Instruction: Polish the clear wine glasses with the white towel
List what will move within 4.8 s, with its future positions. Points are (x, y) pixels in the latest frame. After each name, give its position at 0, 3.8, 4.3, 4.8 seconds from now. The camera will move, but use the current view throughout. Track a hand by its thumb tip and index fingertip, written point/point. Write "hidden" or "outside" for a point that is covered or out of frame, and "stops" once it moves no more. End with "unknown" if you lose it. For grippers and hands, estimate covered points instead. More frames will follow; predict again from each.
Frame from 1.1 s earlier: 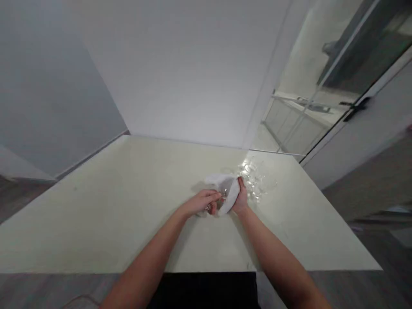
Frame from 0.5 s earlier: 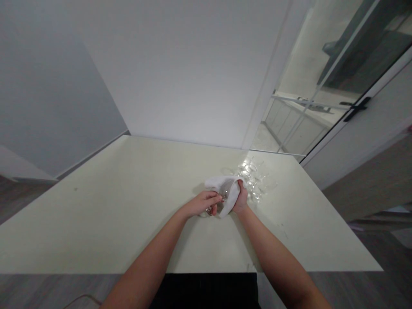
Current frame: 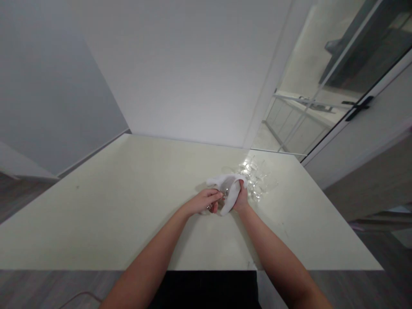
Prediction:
left hand: (224, 195)/(220, 204) (222, 192)/(217, 195) (222, 193)/(217, 196) (219, 186)/(218, 195)
right hand: (238, 178)/(225, 181) (226, 184)/(225, 183) unknown

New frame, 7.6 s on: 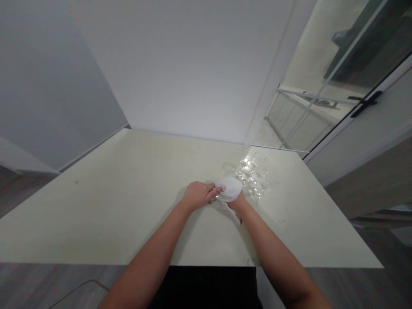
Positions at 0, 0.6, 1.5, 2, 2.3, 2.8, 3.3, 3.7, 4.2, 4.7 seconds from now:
white towel: hidden (224, 200) (219, 195) (223, 194) (219, 203) (220, 200) (216, 193) (221, 196) (221, 220) (220, 234)
clear wine glass: (218, 191) (213, 188) (213, 180) (212, 180) (214, 182) (212, 181) (201, 173) (211, 184) (206, 177) (225, 187)
left hand: (219, 190)/(212, 191) (223, 194)/(216, 184) (208, 176)/(214, 174) (213, 178)/(211, 171) (209, 178)/(218, 173) (212, 178)/(215, 171) (200, 170)/(197, 159) (218, 189)/(215, 167) (212, 180)/(206, 163) (233, 195)/(230, 176)

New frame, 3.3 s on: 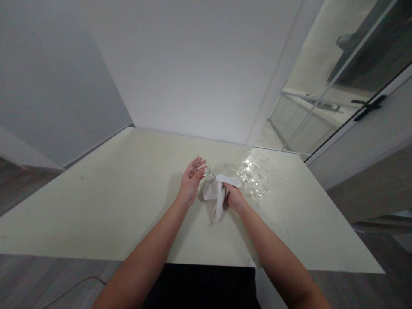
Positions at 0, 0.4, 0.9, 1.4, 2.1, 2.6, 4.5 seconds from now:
white towel: (218, 193) (222, 196) (222, 219) (220, 234) (221, 238) (220, 237) (224, 193)
clear wine glass: (203, 173) (213, 183) (207, 177) (226, 187) (235, 198) (240, 193) hidden
left hand: (202, 169)/(199, 159) (220, 189)/(217, 167) (214, 180)/(208, 162) (234, 195)/(231, 176) (234, 202)/(234, 199) (235, 201)/(242, 199) (181, 167)/(196, 173)
right hand: (223, 182)/(221, 180) (221, 183)/(220, 181) (209, 213)/(207, 209) (213, 242)/(207, 237) (212, 242)/(207, 240) (211, 245)/(209, 237) (234, 177)/(227, 182)

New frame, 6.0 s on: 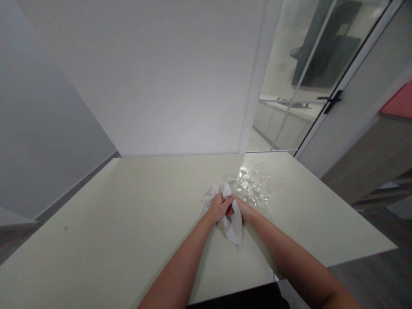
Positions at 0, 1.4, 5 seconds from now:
left hand: (234, 196)/(232, 212) (225, 193)/(227, 203) (282, 248)/(272, 219)
right hand: (224, 197)/(228, 209) (221, 195)/(221, 202) unknown

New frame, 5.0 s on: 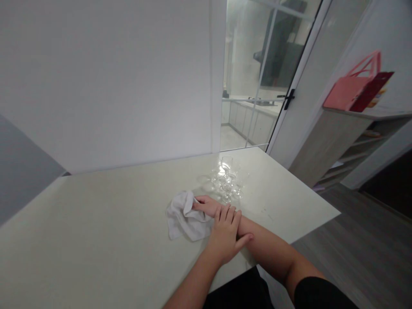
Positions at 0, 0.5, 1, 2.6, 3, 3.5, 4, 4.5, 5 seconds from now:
white towel: hidden (188, 219) (189, 219) hidden (203, 243) (196, 251) (197, 251) (197, 250) (207, 247)
bunch of clear wine glasses: hidden hidden hidden (227, 186) (223, 189) (194, 200) (130, 197) (123, 196) (126, 195)
left hand: (253, 239)/(243, 213) (256, 259)/(254, 221) (258, 242)/(257, 224) (226, 175)/(234, 170) (222, 177)/(227, 177) (190, 186)/(195, 186) (124, 185)/(129, 183) (111, 182)/(125, 174) (243, 183)/(243, 177)

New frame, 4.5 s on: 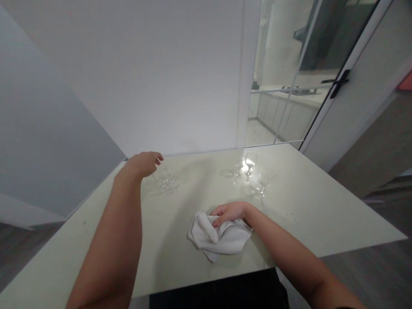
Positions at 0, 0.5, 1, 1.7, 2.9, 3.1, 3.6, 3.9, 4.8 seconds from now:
white towel: (218, 236) (227, 236) (223, 235) stops
bunch of clear wine glasses: (252, 174) (252, 174) (251, 175) (244, 174) (182, 205) (159, 208) (153, 205) (152, 204) (152, 199)
left hand: (154, 167)/(163, 162) (268, 181)/(269, 175) (254, 174)/(251, 172) (248, 164)/(254, 155) (172, 196)/(180, 193) (149, 201)/(160, 196) (144, 198)/(152, 195) unknown

